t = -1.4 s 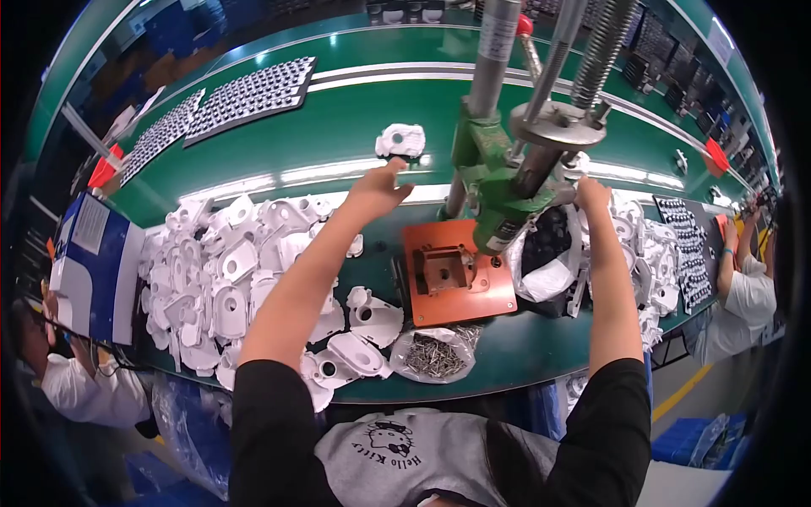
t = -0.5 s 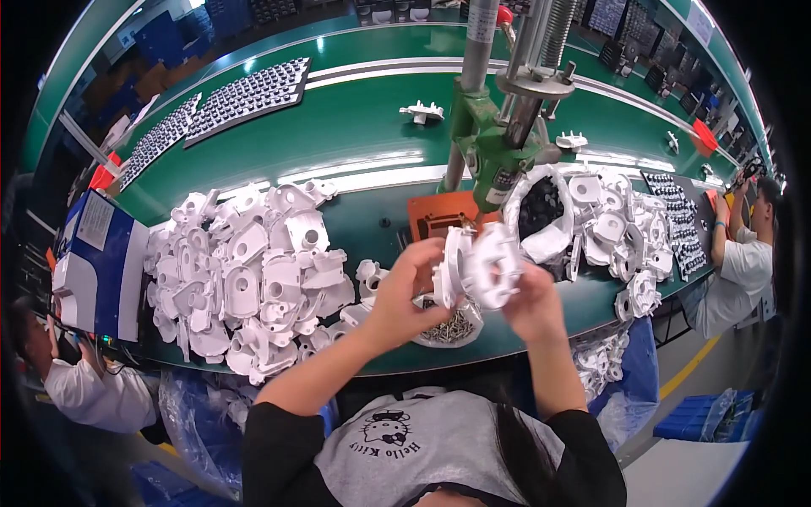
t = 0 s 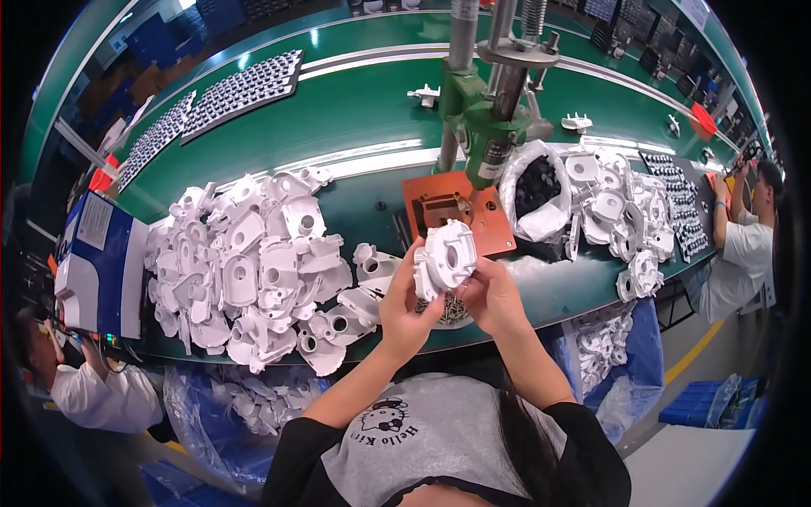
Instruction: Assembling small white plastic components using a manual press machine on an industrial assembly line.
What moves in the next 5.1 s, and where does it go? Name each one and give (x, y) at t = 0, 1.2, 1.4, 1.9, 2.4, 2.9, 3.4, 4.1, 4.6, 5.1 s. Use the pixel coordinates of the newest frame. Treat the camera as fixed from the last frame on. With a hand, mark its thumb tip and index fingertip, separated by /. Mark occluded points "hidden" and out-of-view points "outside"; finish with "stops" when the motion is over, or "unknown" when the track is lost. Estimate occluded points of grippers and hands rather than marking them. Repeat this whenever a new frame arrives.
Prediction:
white plastic housing with tube: (428, 269) (460, 209) (462, 206) (454, 211) stops
small black plastic piece: hidden (523, 190) (522, 189) (475, 201) (466, 208) stops
small metal pin: hidden hidden hidden hidden hidden hidden (446, 274) (496, 202) (478, 201) (469, 200)
left hand: (444, 293)/(415, 249) (453, 228)/(455, 221) (457, 227)/(463, 217) (444, 240)/(454, 222) (439, 236)/(452, 225) (439, 236)/(452, 222) (441, 236)/(452, 222) (442, 238)/(450, 223) (443, 238)/(451, 223) (444, 240)/(446, 226)
right hand: (475, 258)/(450, 253) (523, 190)/(525, 183) (520, 194)/(521, 190) (487, 201)/(486, 194) (476, 229)/(475, 215) (455, 308)/(454, 301) (463, 285)/(451, 276) (503, 203)/(493, 200) (475, 198)/(477, 192) (470, 200)/(471, 193)

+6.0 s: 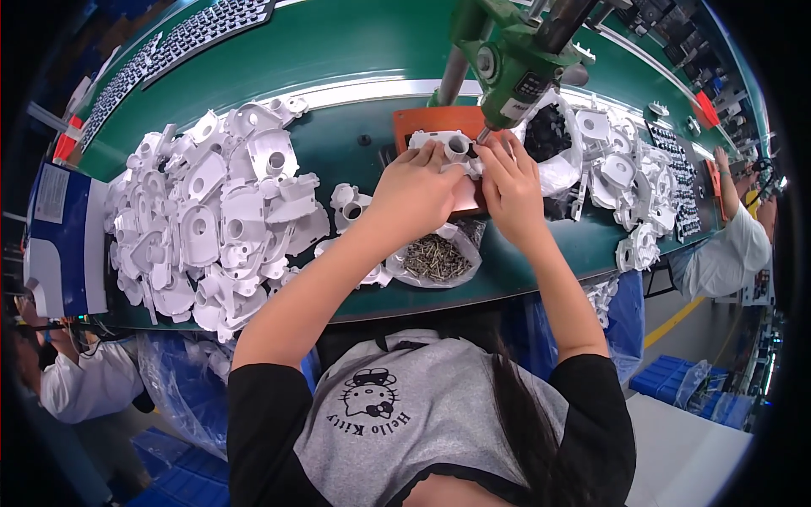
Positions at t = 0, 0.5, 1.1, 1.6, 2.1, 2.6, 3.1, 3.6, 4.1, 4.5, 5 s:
white plastic housing with tube: (452, 151) (455, 143) (474, 140) (522, 160) (394, 76) (403, 63) stops
white plastic housing with tube: (376, 275) (376, 275) (376, 275) (376, 275) (376, 275) (366, 280) (362, 262) (338, 205) (405, 219) (406, 221) (439, 241)
white plastic cover plate: hidden hidden hidden (587, 198) (587, 198) (586, 186) (596, 198) (456, 220) (426, 221) (438, 221) (456, 228)
press lever with red knob: hidden (597, 48) (610, 149) (588, 43) (569, 38) stops
small black plastic piece: (474, 151) (474, 151) (474, 151) (495, 152) hidden hidden hidden hidden hidden hidden hidden
left hand: (442, 185)/(454, 165) (445, 190)/(450, 171) (428, 191)/(438, 170) (438, 162)/(442, 133) (376, 101)/(356, 71) (364, 302)/(338, 238) (357, 267)/(339, 237) (341, 222)/(347, 207) (371, 238)/(400, 201) (388, 240)/(393, 221) (436, 270)/(423, 243)
right hand: (488, 171)/(480, 149) (618, 16)/(609, 2) (651, 314)/(640, 284) outside (585, 220)/(592, 209) (585, 192)/(592, 189) (611, 206)/(609, 203) (476, 227)/(461, 210) (436, 244)/(419, 219) (445, 242)/(423, 220) (433, 252)/(422, 237)

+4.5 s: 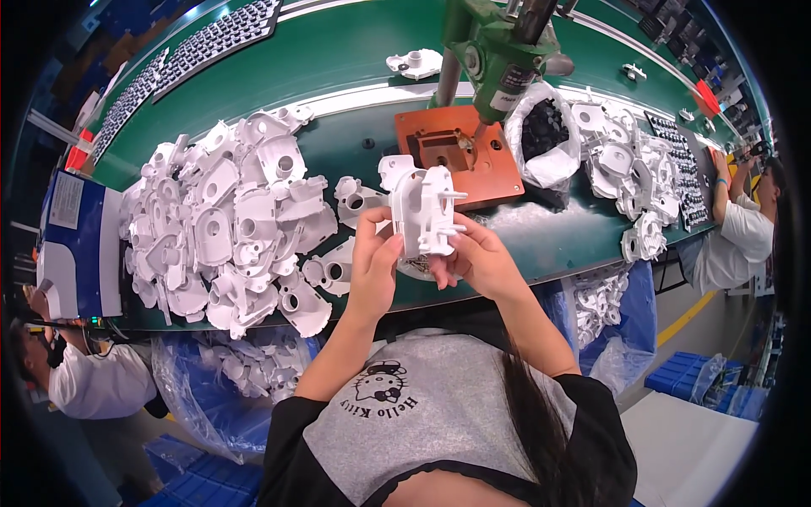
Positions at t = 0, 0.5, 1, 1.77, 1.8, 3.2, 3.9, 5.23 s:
white plastic housing with tube: (407, 210) (439, 229) (467, 144) (457, 147) stops
white plastic cover plate: (438, 212) (456, 219) hidden hidden hidden hidden hidden hidden
small black plastic piece: hidden hidden (538, 132) (473, 146) stops
small metal pin: hidden hidden hidden hidden hidden (447, 242) (486, 138) (481, 142)
left hand: (392, 232)/(398, 215) (439, 259)/(426, 234) (443, 167)/(451, 154) (441, 180)/(448, 161) (443, 183)/(449, 162) (451, 191)/(449, 160) (456, 190)/(453, 163) (457, 191)/(454, 165)
right hand: (448, 234)/(427, 214) (438, 246)/(427, 232) (533, 135)/(537, 128) (479, 154)/(481, 150) (478, 158)/(480, 152) (460, 251)/(453, 242) (485, 139)/(482, 124) (479, 142)/(497, 142)

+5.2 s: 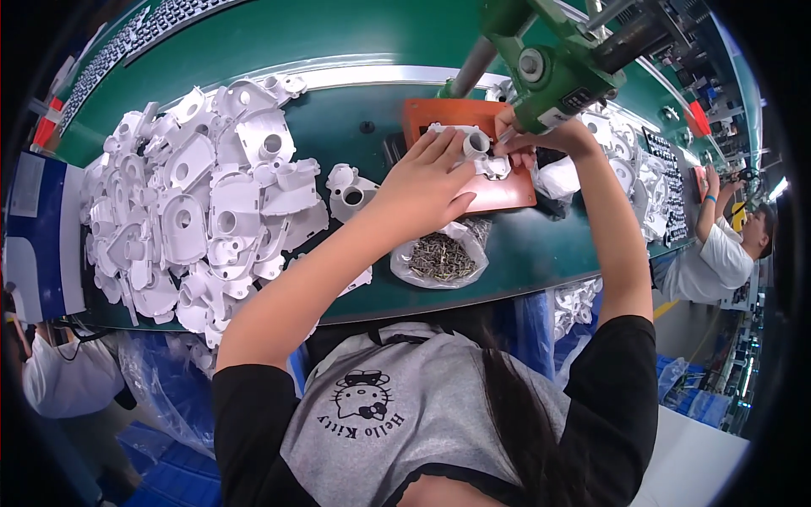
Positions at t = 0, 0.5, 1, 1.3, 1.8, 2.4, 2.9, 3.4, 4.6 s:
white plastic housing with tube: (476, 150) (473, 148) (467, 153) (462, 143) (454, 153) (342, 59) stops
white plastic housing with tube: (360, 275) (360, 275) (360, 275) (360, 275) (360, 275) (360, 275) (347, 264) (355, 248) (459, 278)
white plastic cover plate: hidden hidden hidden hidden (653, 257) (633, 247) (631, 238) (639, 247) (473, 280)
press lever with red knob: hidden (607, 30) (627, 195) (681, 132) (607, 56) stops
left hand: (467, 194)/(467, 165) (467, 201)/(466, 171) (463, 203)/(464, 164) (464, 194)/(459, 140) (450, 156)/(453, 132) (383, 129)/(370, 91) (335, 280)/(333, 251) (330, 260)/(334, 245) (446, 278)/(444, 268)
right hand: (495, 143)/(513, 146) outside (623, 330)/(617, 319) (744, 196)/(742, 166) (626, 211)/(616, 200) (626, 249)/(649, 244) (624, 231)/(643, 230) (648, 239)/(661, 248) (470, 317)/(478, 261)

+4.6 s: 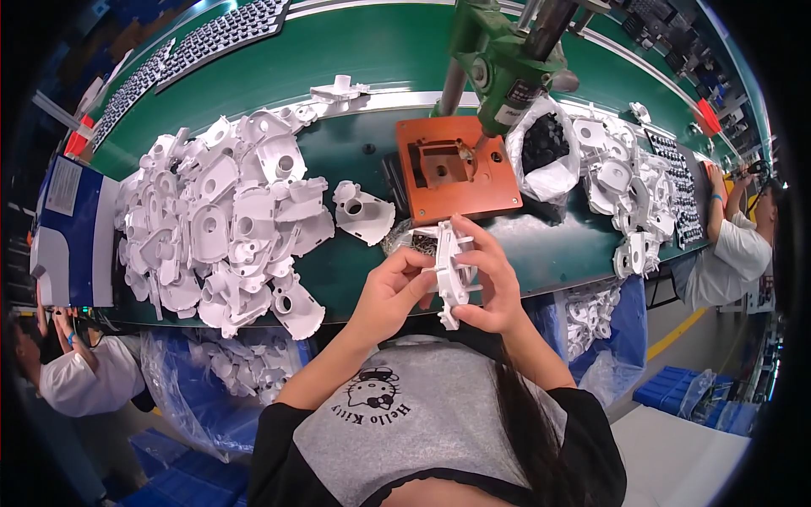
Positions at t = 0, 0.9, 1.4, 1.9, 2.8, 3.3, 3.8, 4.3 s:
white plastic housing with tube: (437, 270) (469, 241) (478, 154) (476, 157) (456, 155) (452, 160) stops
white plastic cover plate: (452, 273) (483, 245) hidden hidden hidden hidden hidden hidden
small black plastic piece: hidden hidden hidden (535, 156) (470, 160) stops
small metal pin: hidden hidden hidden hidden hidden hidden (419, 255) (493, 173)
left hand: (429, 273)/(429, 265) (445, 277)/(445, 251) (442, 166)/(442, 161) (448, 188)/(448, 174) (444, 187)/(451, 172) (441, 186)/(450, 172) (439, 187)/(447, 173) (446, 188)/(449, 174)
right hand: (452, 309)/(455, 255) (482, 243)/(464, 226) (521, 166)/(523, 159) (533, 159)/(536, 154) (475, 179)/(476, 170) (449, 257)/(446, 251) (430, 265)/(423, 254) (493, 178)/(493, 182)

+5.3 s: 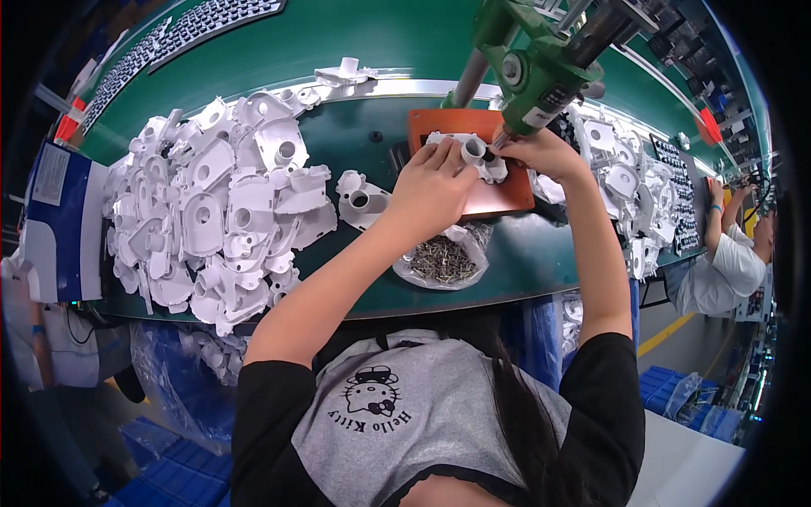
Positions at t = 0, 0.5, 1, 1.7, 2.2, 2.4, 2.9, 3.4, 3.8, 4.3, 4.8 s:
white plastic housing with tube: (346, 72) (346, 72) (346, 72) (346, 72) (346, 72) (377, 78) (267, 13) stops
white plastic housing with tube: (473, 153) (460, 152) (498, 147) (503, 164) (446, 31) outside outside outside outside hidden hidden
white plastic housing with tube: hidden hidden hidden hidden hidden hidden hidden (270, 120) (273, 123) (486, 206) (423, 234)
white plastic cover plate: hidden hidden hidden hidden hidden hidden hidden (633, 159) (638, 182) (536, 188) (442, 230)
press lever with red knob: hidden outside (646, 173) (675, 82) (572, 51) stops
left hand: (454, 184)/(463, 169) (469, 190)/(469, 178) (454, 189)/(461, 168) (460, 157)/(458, 124) (404, 47)/(397, 39) (388, 68)/(382, 66) (362, 88)/(351, 83) (306, 153)/(290, 125) (278, 121)/(266, 117) (434, 201)/(444, 179) (429, 246)/(418, 214)
right hand: (494, 152)/(494, 144) outside (724, 277)/(711, 248) (709, 121)/(706, 64) (625, 199)/(616, 193) (617, 245)/(611, 239) (606, 224)/(607, 215) (619, 174)/(638, 164) (657, 181)/(652, 172) (531, 213)/(536, 176) (445, 264)/(453, 217)

